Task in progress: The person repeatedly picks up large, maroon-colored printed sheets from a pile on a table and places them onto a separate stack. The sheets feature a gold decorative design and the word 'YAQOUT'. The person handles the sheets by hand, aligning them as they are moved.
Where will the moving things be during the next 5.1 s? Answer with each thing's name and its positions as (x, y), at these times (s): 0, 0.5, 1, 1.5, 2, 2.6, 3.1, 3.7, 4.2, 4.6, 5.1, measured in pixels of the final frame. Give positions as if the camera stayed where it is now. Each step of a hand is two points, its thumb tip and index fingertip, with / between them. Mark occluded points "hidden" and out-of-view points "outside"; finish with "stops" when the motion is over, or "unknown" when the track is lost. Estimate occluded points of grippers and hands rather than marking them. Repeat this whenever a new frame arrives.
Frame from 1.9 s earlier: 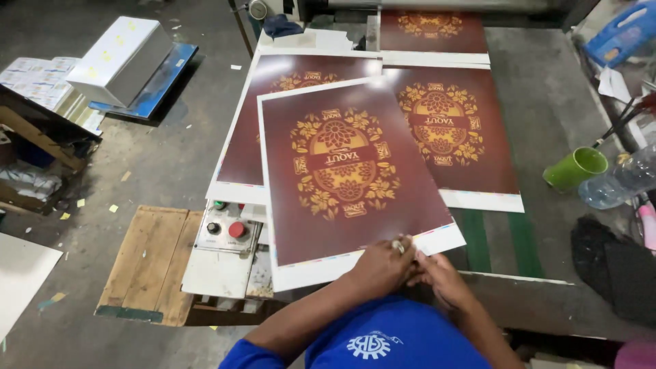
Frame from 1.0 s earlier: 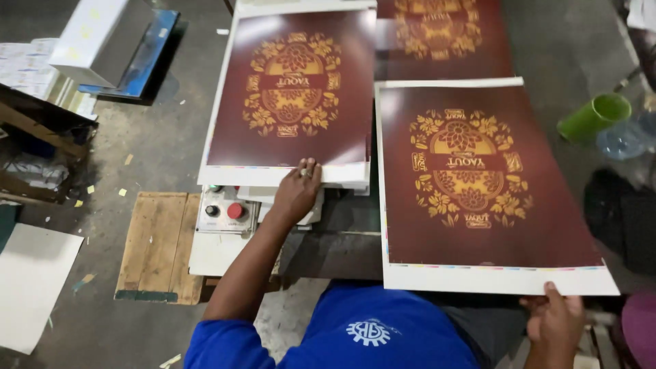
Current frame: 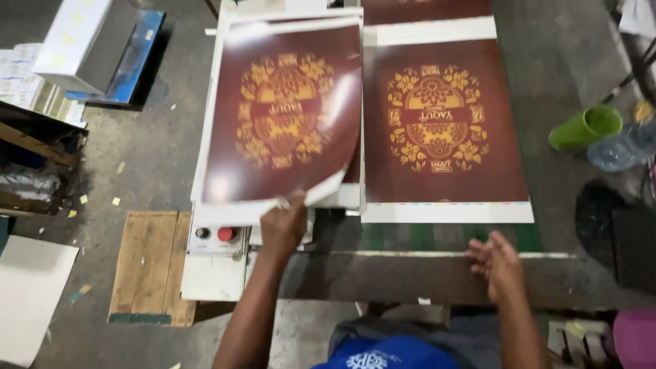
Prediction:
maroon sheet with gold design: (285, 111) (335, 127) (525, 170) (624, 249) (611, 203) (458, 126) (457, 86) (457, 86) (457, 86) hidden hidden
maroon sheet with gold design: hidden (244, 121) (244, 121) (244, 121) (244, 121) (288, 110) (337, 148) (436, 165) (441, 176) (438, 133) (430, 66)
maroon sheet with gold design: hidden hidden hidden hidden hidden hidden (303, 126) (303, 126) (307, 124) (312, 136) (349, 168)
left hand: (301, 206)/(301, 193) (398, 262)/(396, 245) (326, 217)/(317, 206) (349, 228)/(347, 199) (346, 211)/(349, 188) (307, 200)/(309, 193) (403, 251)/(403, 238) (321, 221)/(316, 187) (295, 187)/(296, 185) (313, 206)/(312, 197) (411, 263)/(407, 248)
right hand: (492, 239)/(489, 236) (420, 246)/(413, 247) (473, 242)/(465, 238) (503, 270)/(495, 271) (569, 320)/(574, 312) (498, 199)/(499, 193) (404, 259)/(396, 242) (520, 267)/(521, 257) (520, 276)/(524, 267) (501, 226)/(499, 221) (423, 252)/(413, 243)

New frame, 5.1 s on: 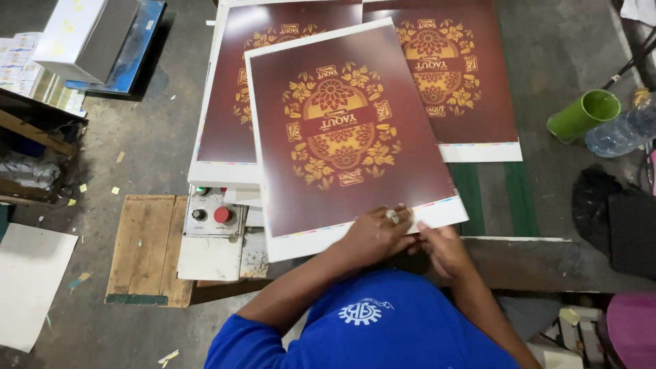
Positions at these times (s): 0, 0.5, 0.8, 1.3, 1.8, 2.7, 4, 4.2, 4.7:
maroon sheet with gold design: (338, 125) (438, 135) (451, 155) (440, 148) (434, 103) (434, 103) hidden hidden hidden
maroon sheet with gold design: (236, 82) (236, 82) (284, 82) (284, 88) (267, 72) (435, 130) (453, 105) stops
maroon sheet with gold design: hidden hidden hidden hidden (330, 120) (330, 120) (319, 97) (341, 114) (420, 123)
left hand: (405, 234)/(402, 220) (318, 193)/(312, 156) (293, 159)/(301, 156) (309, 188)/(302, 186) (269, 164)/(275, 152) (323, 208)/(311, 172) (329, 182)/(330, 171) (373, 210)/(372, 196) (328, 171)/(323, 154)
right hand: (420, 227)/(409, 218) (513, 247)/(516, 237) (526, 266)/(526, 257) (513, 262)/(513, 255) (500, 212)/(492, 211) (513, 245)/(516, 234) (492, 229)/(500, 221) (446, 232)/(447, 218) (493, 234)/(492, 223)

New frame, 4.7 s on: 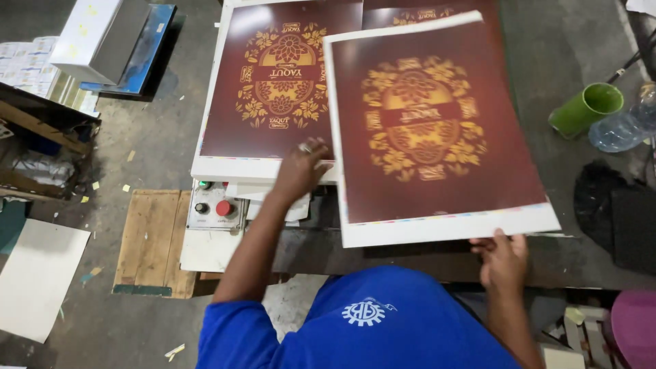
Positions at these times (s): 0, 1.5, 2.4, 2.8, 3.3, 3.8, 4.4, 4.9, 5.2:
maroon sheet with gold design: (422, 118) (439, 113) (449, 37) (449, 37) (449, 37) hidden hidden hidden hidden
maroon sheet with gold design: (285, 75) (284, 74) (393, 133) (453, 142) (455, 144) (439, 117) outside stops
maroon sheet with gold design: hidden (282, 79) (282, 79) (282, 79) (302, 85) (288, 93) (333, 134) (441, 133) (457, 148)
maroon sheet with gold design: hidden hidden hidden hidden (345, 137) (345, 137) (345, 137) (345, 137) (283, 77)
left hand: (331, 167)/(326, 150) (288, 144)/(288, 141) (346, 186)/(342, 171) (317, 179)/(307, 157) (304, 159)/(302, 162) (309, 170)/(307, 166) (414, 238)/(412, 221) (323, 183)/(317, 144) (321, 166)/(318, 164)
right hand: (496, 230)/(496, 219) (499, 218)/(497, 214) (491, 232)/(492, 223) (533, 261)/(537, 253) (529, 266)/(531, 257) (504, 225)/(507, 218) (432, 223)/(423, 211) (529, 246)/(533, 237) (534, 265)/(537, 255)

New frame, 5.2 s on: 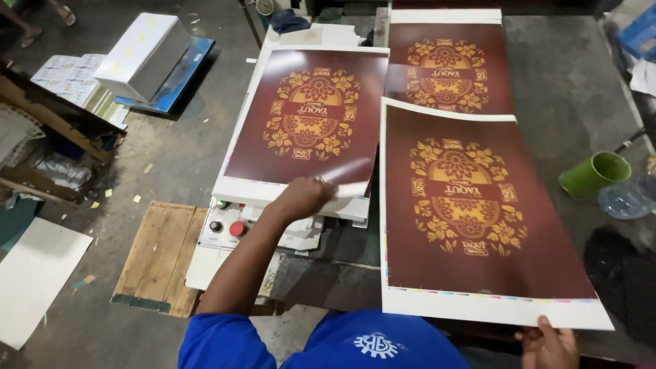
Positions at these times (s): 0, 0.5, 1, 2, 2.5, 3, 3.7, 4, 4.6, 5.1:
maroon sheet with gold design: (466, 193) (468, 187) (452, 154) (454, 75) (454, 75) hidden hidden hidden hidden hidden
maroon sheet with gold design: (311, 113) (314, 115) (308, 106) (439, 174) (468, 190) (462, 181) (441, 85) stops
maroon sheet with gold design: hidden hidden (350, 157) (350, 157) (326, 112) (335, 123) (342, 164) (379, 167) (449, 191) (467, 195)
maroon sheet with gold design: hidden hidden hidden hidden (368, 170) (368, 170) (368, 170) (368, 170) (293, 113) (321, 125)
left hand: (335, 197)/(331, 194) (329, 204)/(324, 206) (294, 180)/(297, 171) (333, 221)/(329, 188) (323, 180)/(327, 171) (329, 195)/(329, 188) (413, 269)/(406, 253) (368, 218)/(356, 211) (318, 195)/(314, 189) (318, 195)/(318, 187)
right hand: (541, 319)/(544, 308) (537, 308)/(541, 299) (508, 255)/(505, 249) (524, 291)/(526, 281) (539, 317)/(544, 306) (525, 304)/(530, 295) (433, 262)/(422, 257) (475, 267)/(476, 252) (570, 283)/(551, 276) (549, 322)/(552, 316)

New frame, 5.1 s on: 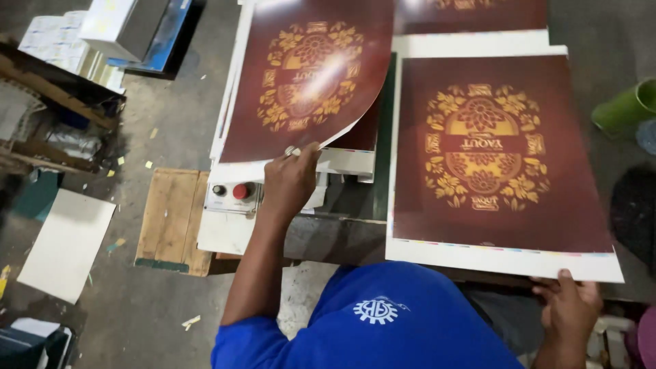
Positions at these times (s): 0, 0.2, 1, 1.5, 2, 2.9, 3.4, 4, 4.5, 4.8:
maroon sheet with gold design: (484, 146) (472, 133) outside outside outside outside outside hidden hidden hidden
maroon sheet with gold design: (311, 74) (312, 77) (328, 131) (453, 134) (469, 164) (440, 74) (440, 74) (440, 74) (440, 74) hidden
maroon sheet with gold design: (361, 131) (361, 131) (361, 131) (361, 131) (297, 65) (298, 80) (372, 123) (470, 142) (485, 140) (473, 126)
maroon sheet with gold design: hidden hidden hidden hidden (351, 129) (351, 129) (351, 129) (298, 56) (314, 74) (311, 74)
left hand: (318, 156)/(317, 147) (320, 162)/(320, 154) (437, 238)/(428, 233) (337, 166)/(330, 133) (315, 132)/(314, 133) (359, 175)/(355, 165) (390, 188)/(384, 184) (335, 156)/(330, 149) (322, 147)/(321, 149) (338, 167)/(336, 162)
right hand: (564, 271)/(568, 264) (547, 251)/(552, 240) (448, 216)/(434, 210) (537, 242)/(546, 226) (553, 307)/(560, 294) (512, 224)/(514, 216) (477, 224)/(472, 216) (548, 265)/(552, 254) (551, 269)/(554, 261) (529, 256)/(533, 247)

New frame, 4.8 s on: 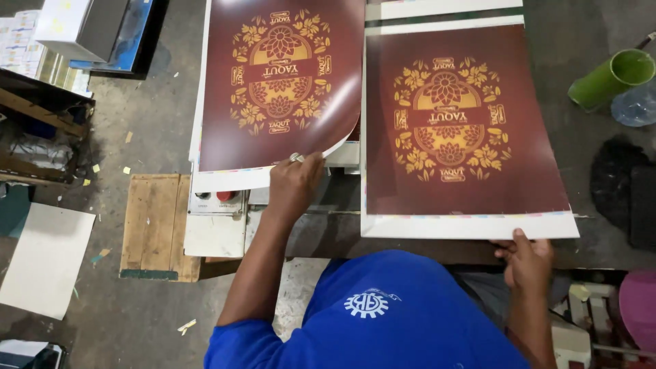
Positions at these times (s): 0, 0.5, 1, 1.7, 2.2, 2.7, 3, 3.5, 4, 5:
maroon sheet with gold design: (448, 118) (425, 7) (425, 7) (425, 7) (425, 7) hidden hidden hidden hidden hidden
maroon sheet with gold design: (280, 72) (265, 83) (261, 80) (420, 112) (454, 131) (430, 79) (391, 47) (391, 47) (391, 47) hidden
maroon sheet with gold design: hidden hidden (202, 116) (202, 116) (266, 68) (268, 75) (271, 92) (354, 103) (456, 114) (439, 77)
maroon sheet with gold design: hidden hidden hidden hidden hidden hidden (188, 107) (188, 107) (188, 107) (268, 50)
left hand: (322, 162)/(319, 157) (316, 158)/(304, 164) (390, 185)/(379, 179) (344, 194)/(333, 165) (294, 148)/(296, 142) (309, 158)/(308, 148) (344, 183)/(342, 173) (379, 186)/(374, 166) (293, 142)/(269, 123) (293, 153)/(295, 137)
right hand: (517, 232)/(520, 223) (504, 202)/(513, 189) (428, 200)/(425, 180) (516, 220)/(524, 208) (554, 236)/(555, 229) (518, 164)/(518, 159) (464, 196)/(468, 184) (463, 203)/(459, 199) (541, 232)/(547, 221) (517, 173)/(518, 167)

